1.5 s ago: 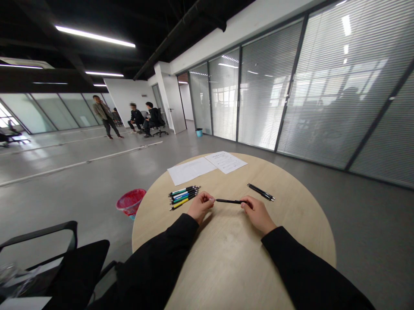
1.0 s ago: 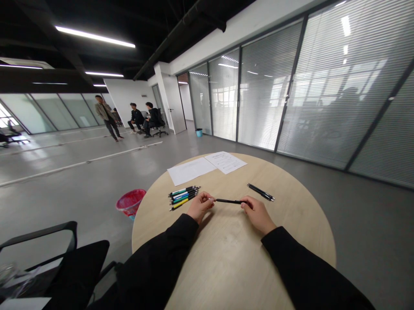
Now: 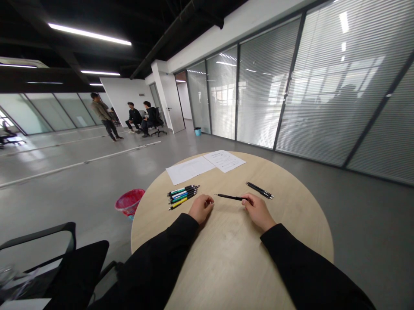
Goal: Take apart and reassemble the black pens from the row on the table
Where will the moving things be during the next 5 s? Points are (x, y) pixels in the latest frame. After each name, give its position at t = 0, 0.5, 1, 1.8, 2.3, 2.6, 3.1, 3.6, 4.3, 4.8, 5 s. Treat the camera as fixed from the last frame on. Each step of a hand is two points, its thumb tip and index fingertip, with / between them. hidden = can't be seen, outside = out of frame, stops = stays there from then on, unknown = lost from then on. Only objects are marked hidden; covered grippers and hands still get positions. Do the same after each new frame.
thin ink refill: hidden hidden hidden (218, 194) (215, 193) (218, 197) (220, 198) (222, 201) (225, 204) stops
left hand: (214, 206)/(214, 204) (214, 208)/(216, 206) (214, 199)/(214, 200) (210, 194)/(208, 197) (209, 194)/(207, 198) (211, 196)/(210, 200) (212, 198)/(211, 202) (214, 199)/(213, 204) (215, 201)/(214, 205) (211, 202)/(213, 203) (217, 209)/(218, 210)
right hand: (243, 201)/(241, 201) (243, 201)/(240, 202) (242, 203)/(239, 203) (251, 195)/(249, 193) (247, 199)/(242, 196) (246, 203)/(239, 199) (247, 205)/(239, 204) (243, 205)/(238, 199) (238, 206)/(237, 209) (243, 202)/(244, 207) (239, 206)/(240, 209)

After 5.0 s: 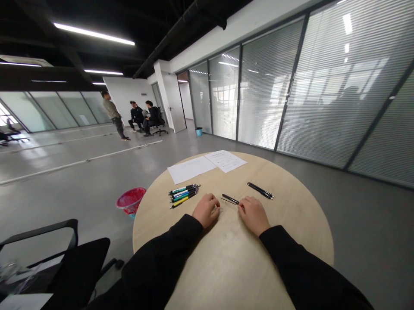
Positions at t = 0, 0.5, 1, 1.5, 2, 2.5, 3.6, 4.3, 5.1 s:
black pen barrel: (233, 200) (233, 200) (233, 200) (233, 200) (233, 200) (234, 200) (241, 191) (245, 187) (239, 191)
thin ink refill: (228, 201) (227, 205) (227, 204) (227, 204) (227, 204) (227, 204) (229, 205) (221, 189) (212, 189)
left hand: (219, 208)/(219, 210) (219, 212)/(220, 212) (220, 212)/(221, 210) (221, 212)/(221, 210) (211, 202)/(213, 202) (212, 196)/(213, 201) (225, 202)/(225, 207) (216, 192)/(219, 194) (208, 191)/(209, 192)
right hand: (241, 206)/(241, 209) (238, 210)/(239, 213) (238, 210)/(239, 213) (238, 210)/(239, 212) (249, 201)/(246, 203) (246, 204)/(247, 208) (251, 198)/(250, 201) (253, 195)/(252, 196) (250, 197)/(248, 198)

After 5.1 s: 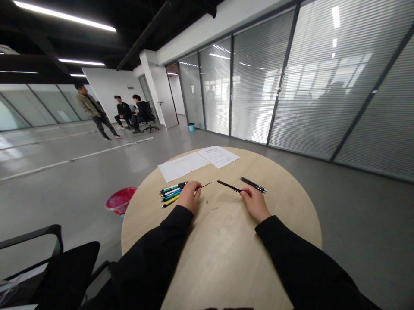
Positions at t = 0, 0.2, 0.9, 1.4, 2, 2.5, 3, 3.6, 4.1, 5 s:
black pen barrel: (231, 187) (231, 187) (230, 191) (227, 194) (228, 192) (228, 193) (226, 194) stops
thin ink refill: (204, 186) (204, 186) (208, 190) (211, 194) (209, 192) (210, 192) (211, 194) hidden hidden hidden
left hand: (200, 189)/(201, 190) (200, 189)/(202, 190) (203, 190)/(205, 193) (210, 197)/(212, 192) (205, 194)/(206, 193) stops

